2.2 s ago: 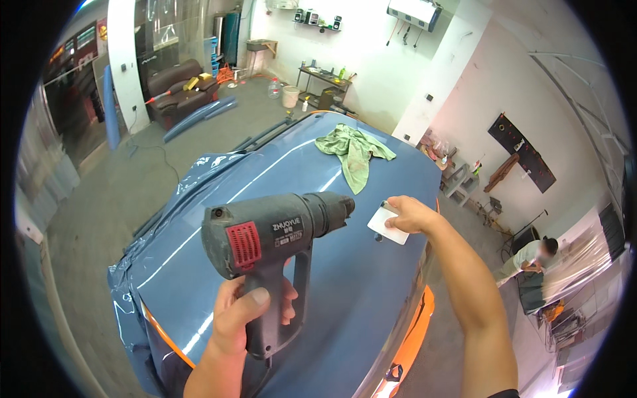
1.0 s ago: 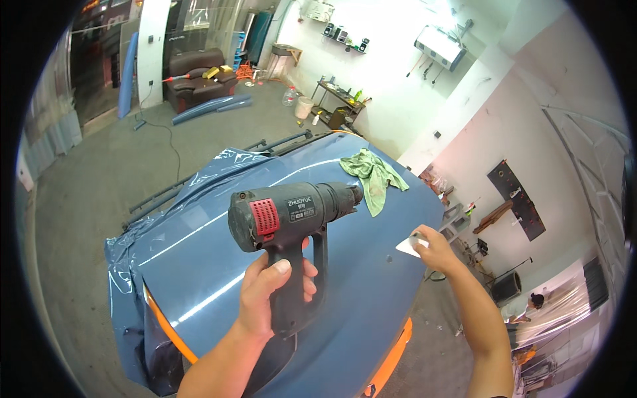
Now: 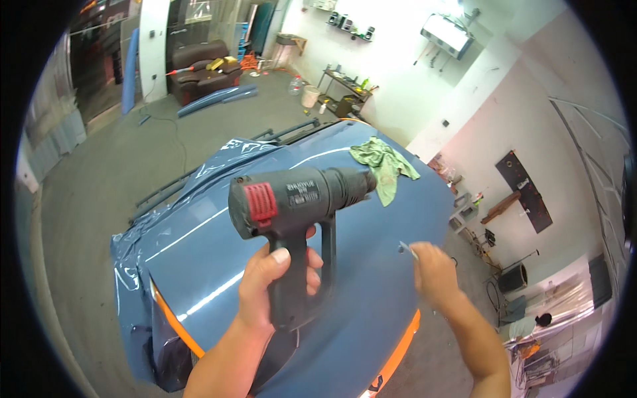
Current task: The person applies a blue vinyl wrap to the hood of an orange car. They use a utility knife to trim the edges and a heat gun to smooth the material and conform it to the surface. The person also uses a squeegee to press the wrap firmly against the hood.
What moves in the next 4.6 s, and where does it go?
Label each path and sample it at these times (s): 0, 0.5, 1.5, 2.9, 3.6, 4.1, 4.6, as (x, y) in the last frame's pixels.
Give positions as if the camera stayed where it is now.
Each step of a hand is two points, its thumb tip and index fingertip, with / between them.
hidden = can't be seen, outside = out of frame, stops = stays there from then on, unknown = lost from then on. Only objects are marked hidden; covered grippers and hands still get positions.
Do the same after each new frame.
black and red heat gun: (294, 210) (271, 190) (310, 228) (311, 228) (311, 228) (309, 228) (306, 226)
white felt-edged squeegee: (409, 251) (360, 302) stops
slim metal utility knife: hidden (297, 301) (418, 302) (402, 280) (405, 280) (413, 278) (417, 272)
left hand: (277, 251)/(306, 231) (221, 212)/(280, 205) (283, 220)/(305, 248) (283, 220)/(307, 249) (287, 221)/(308, 249) (279, 221)/(304, 248) (273, 220)/(304, 246)
right hand: (411, 264)/(409, 249) (285, 308)/(305, 286) (418, 298)/(425, 279) (400, 281)/(404, 267) (401, 283)/(406, 269) (410, 282)/(411, 269) (417, 279)/(414, 266)

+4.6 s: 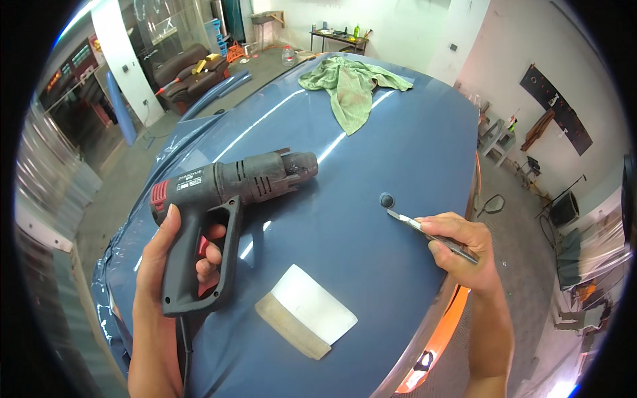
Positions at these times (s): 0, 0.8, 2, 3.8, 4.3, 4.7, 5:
black and red heat gun: (214, 199) (213, 198) (217, 203) (220, 200) (224, 199) stops
slim metal utility knife: (433, 235) (440, 229) (439, 190) (433, 229) (429, 239) (422, 241) (423, 242)
left hand: (164, 203)/(215, 228) (164, 203)/(215, 227) (174, 208)/(214, 230) (182, 207)/(214, 228) (191, 208)/(220, 236) (196, 208)/(223, 236) (199, 209)/(229, 231)
right hand: (435, 247)/(425, 226) (441, 240)/(430, 221) (433, 184)/(432, 186) (425, 216)/(421, 214) (423, 222)/(418, 223) (417, 221)/(415, 225) (417, 225)/(415, 228)

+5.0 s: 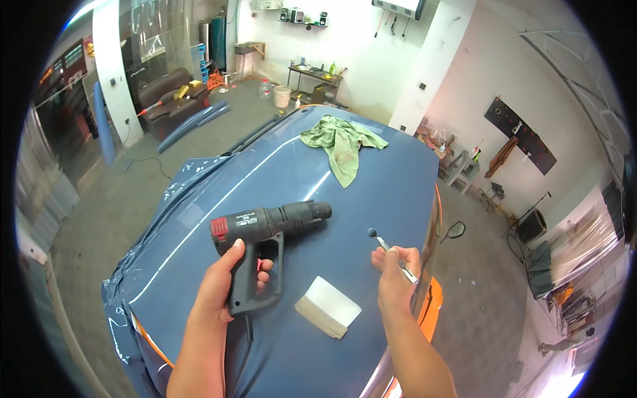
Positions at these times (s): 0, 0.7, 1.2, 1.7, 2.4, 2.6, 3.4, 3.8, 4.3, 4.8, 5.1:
slim metal utility knife: (397, 260) (406, 194) (383, 197) (388, 198) (388, 199) (389, 199) (399, 208) (400, 208) (406, 220) (408, 226) (419, 262)
right hand: (392, 248)/(390, 251) (404, 194)/(402, 199) (380, 186)/(381, 198) (385, 199)/(382, 204) (384, 202)/(381, 207) (385, 201)/(383, 206) (395, 208)/(390, 211) (395, 207)/(391, 210) (398, 216)/(396, 220) (401, 219)/(398, 224) (398, 246)/(405, 239)

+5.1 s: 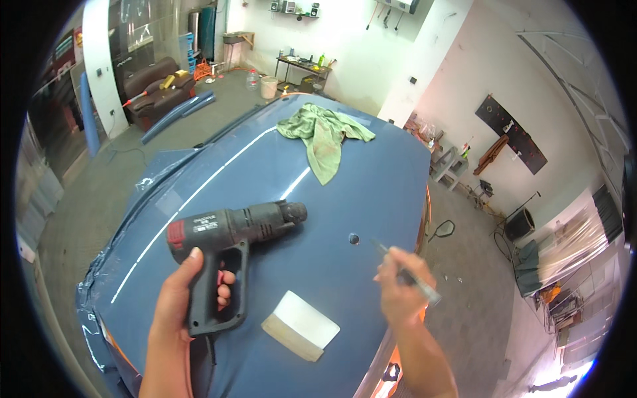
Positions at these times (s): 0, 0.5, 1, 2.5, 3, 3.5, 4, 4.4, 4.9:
black and red heat gun: (223, 240) (223, 238) (224, 236) (224, 237) (224, 237) (210, 227) (199, 218) stops
slim metal utility knife: (408, 274) (343, 245) (342, 242) (347, 246) (348, 247) (318, 318) (278, 291) (262, 302) (262, 302)
left hand: (193, 247)/(219, 271) (196, 247)/(224, 269) (196, 246)/(222, 266) (199, 245)/(229, 266) (201, 245)/(231, 267) (183, 240)/(215, 255) (173, 236)/(202, 246) stops
right hand: (384, 255)/(392, 247) (323, 265)/(337, 243) (328, 263)/(340, 241) (338, 275)/(343, 252) (348, 280)/(349, 260) (289, 342)/(311, 325) (244, 339)/(269, 295) (287, 308)/(306, 284) (368, 237)/(368, 238)

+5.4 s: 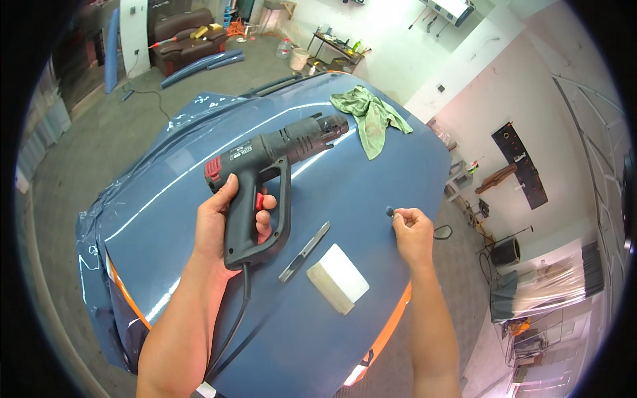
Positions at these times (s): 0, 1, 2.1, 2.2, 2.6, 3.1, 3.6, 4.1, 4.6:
black and red heat gun: (263, 160) (266, 164) (312, 199) (314, 202) (343, 201) (312, 183) (294, 176) (295, 179) (308, 188)
white felt-edged squeegee: (337, 279) (337, 279) (337, 279) (335, 276) (431, 232) (404, 194) (392, 191) (425, 220) (409, 219)
left hand: (231, 173)/(258, 190) (236, 174)/(265, 187) (297, 230)/(298, 212) (303, 239)/(300, 215) (353, 237)/(337, 202) (308, 209)/(301, 196) (279, 196)/(285, 187) (266, 196)/(286, 195) (295, 210)/(297, 200)
right hand: (397, 215)/(396, 215) (395, 203)/(400, 204) (335, 305)/(362, 265) (328, 297)/(349, 262) (429, 231)/(430, 219) (407, 194)/(405, 187) (402, 185)/(396, 183) (432, 215)/(431, 208) (413, 214)/(417, 207)

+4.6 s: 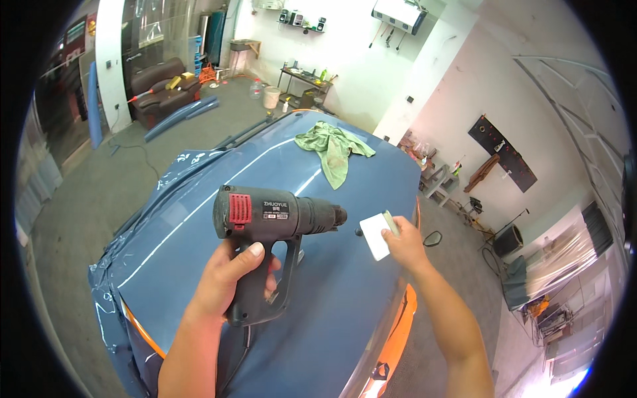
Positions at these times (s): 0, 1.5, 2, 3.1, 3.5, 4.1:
black and red heat gun: (273, 226) (289, 233) (262, 214) (274, 219) (250, 194) (244, 189)
white felt-edged squeegee: (379, 235) (365, 256) (349, 235) (395, 234) (370, 215) (354, 226)
left hand: (261, 244)/(268, 237) (280, 259)/(286, 241) (249, 238)/(257, 226) (261, 238)/(275, 235) (216, 220)/(252, 217) (212, 215)/(246, 212)
right hand: (386, 229)/(389, 223) (370, 267)/(370, 253) (348, 253)/(356, 245) (398, 245)/(400, 232) (385, 210)/(379, 207) (370, 220)/(358, 212)

